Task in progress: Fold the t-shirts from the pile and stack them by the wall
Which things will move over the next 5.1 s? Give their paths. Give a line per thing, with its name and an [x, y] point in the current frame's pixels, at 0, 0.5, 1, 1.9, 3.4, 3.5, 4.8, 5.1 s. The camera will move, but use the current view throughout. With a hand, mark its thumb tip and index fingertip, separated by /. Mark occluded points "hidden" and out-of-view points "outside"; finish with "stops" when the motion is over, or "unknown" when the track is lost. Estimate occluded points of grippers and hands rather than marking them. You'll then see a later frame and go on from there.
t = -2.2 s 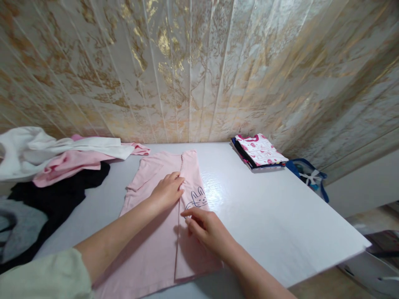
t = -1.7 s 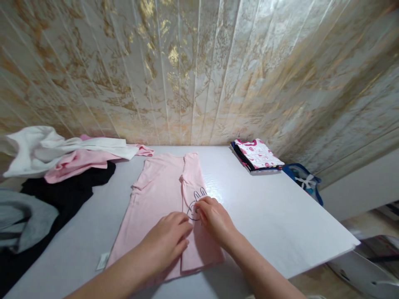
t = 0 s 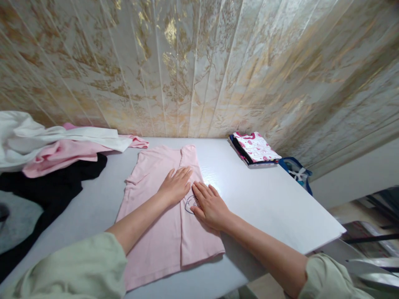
pink t-shirt with bunny print: [170, 209] [167, 197] [161, 209] [154, 214] [179, 201] stops
left hand: [190, 182]/[194, 172] [195, 201]/[199, 189] outside/[202, 279] [112, 247]/[105, 257] [168, 258]/[185, 229] [166, 260]/[185, 230] [171, 190]/[178, 182] [179, 189]/[183, 188]
right hand: [190, 207]/[191, 186] [217, 263]/[208, 228] [193, 224]/[187, 204] [122, 178]/[133, 167] [174, 169]/[175, 167] [176, 169]/[175, 168] [204, 254]/[194, 242] [219, 258]/[207, 246]

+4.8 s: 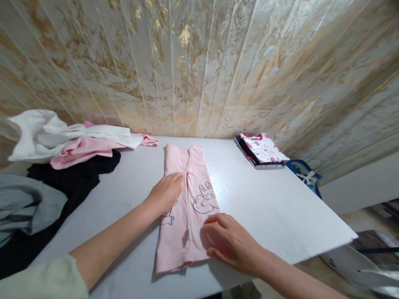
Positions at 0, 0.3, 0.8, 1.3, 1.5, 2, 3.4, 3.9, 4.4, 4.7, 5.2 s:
left hand: [180, 186]/[186, 179] [187, 185]/[190, 185] [189, 195]/[192, 190] [188, 184]/[188, 185] [191, 179]/[190, 183] [196, 189]/[195, 192] [192, 231]/[188, 234] [184, 229]/[185, 235] [191, 226]/[192, 234] [179, 221]/[190, 216] [185, 227]/[189, 207]
right hand: [212, 248]/[202, 236] [226, 252]/[214, 240] [238, 247]/[229, 246] [233, 250]/[224, 245] [231, 247]/[222, 247] [227, 218]/[217, 212] [186, 174]/[188, 176] [186, 173]/[186, 175] [189, 173]/[188, 174] [190, 172]/[190, 171] [199, 229]/[193, 207]

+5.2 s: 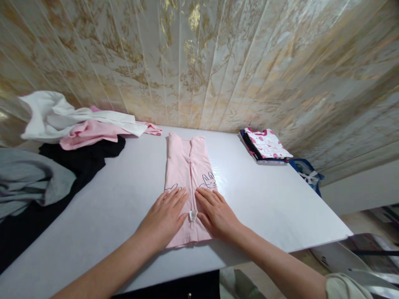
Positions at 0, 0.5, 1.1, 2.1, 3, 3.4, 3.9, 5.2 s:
left hand: [185, 212]/[189, 195] [187, 214]/[191, 196] [188, 184]/[196, 179] [181, 151]/[181, 142] [180, 142]/[178, 142] [179, 138]/[179, 141] [181, 145]/[183, 141] [181, 146]/[181, 140]
right hand: [198, 215]/[194, 195] [200, 219]/[195, 200] [199, 190]/[197, 176] [187, 151]/[190, 142] [186, 148]/[185, 142] [182, 149]/[179, 143] [192, 144]/[192, 143] [188, 148]/[190, 140]

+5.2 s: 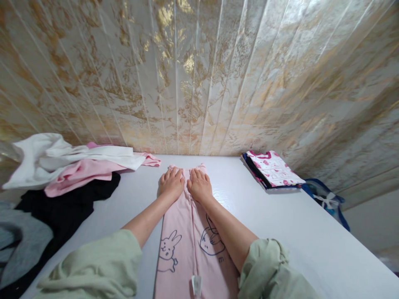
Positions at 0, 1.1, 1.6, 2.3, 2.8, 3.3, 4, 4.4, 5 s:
left hand: [181, 178]/[181, 171] [184, 197]/[189, 194] [185, 196]/[188, 194] [187, 197]/[189, 194] [183, 196]/[187, 194] [184, 196]/[187, 194] [186, 192]/[184, 180] [180, 182]/[180, 173] [182, 195]/[181, 183]
right hand: [189, 180]/[191, 170] [192, 196]/[189, 194] [192, 199]/[190, 196] [192, 194]/[191, 195] [195, 195]/[187, 195] [191, 194]/[189, 193] [189, 189]/[189, 179] [195, 178]/[193, 176] [190, 179]/[195, 169]

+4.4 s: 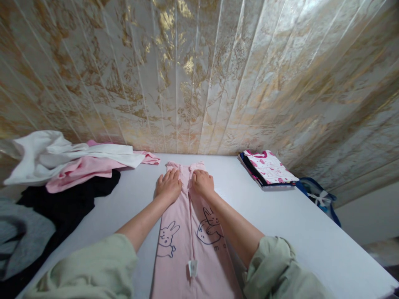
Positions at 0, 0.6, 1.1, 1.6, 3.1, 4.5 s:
pink t-shirt with bunny print: [189, 222] [188, 223] [189, 223] [189, 226] [191, 234] [188, 234]
left hand: [178, 180]/[179, 172] [181, 192]/[180, 181] [182, 214]/[184, 198] [189, 242]/[191, 216] outside outside
right hand: [193, 176]/[192, 174] [189, 177]/[194, 168] [193, 196]/[192, 184] [191, 208]/[192, 191] outside outside/[217, 298]

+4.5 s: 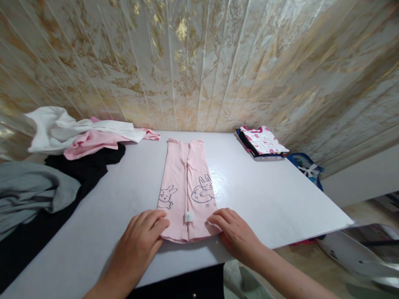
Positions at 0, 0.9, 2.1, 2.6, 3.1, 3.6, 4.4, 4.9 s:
pink t-shirt with bunny print: [187, 186] [173, 202] [173, 188] [173, 186] [173, 189] [172, 182] stops
left hand: [158, 231]/[169, 226] [161, 178]/[160, 185] [155, 160]/[154, 161] [163, 159]/[168, 156] [174, 174]/[170, 163] [177, 198]/[175, 180] [175, 227]/[175, 199] [165, 223]/[175, 200]
right hand: [226, 231]/[209, 224] [202, 185]/[209, 189] [194, 158]/[195, 161] [190, 159]/[188, 153] [180, 173]/[186, 160] [179, 188]/[177, 173] [190, 215]/[185, 190] [205, 213]/[189, 203]

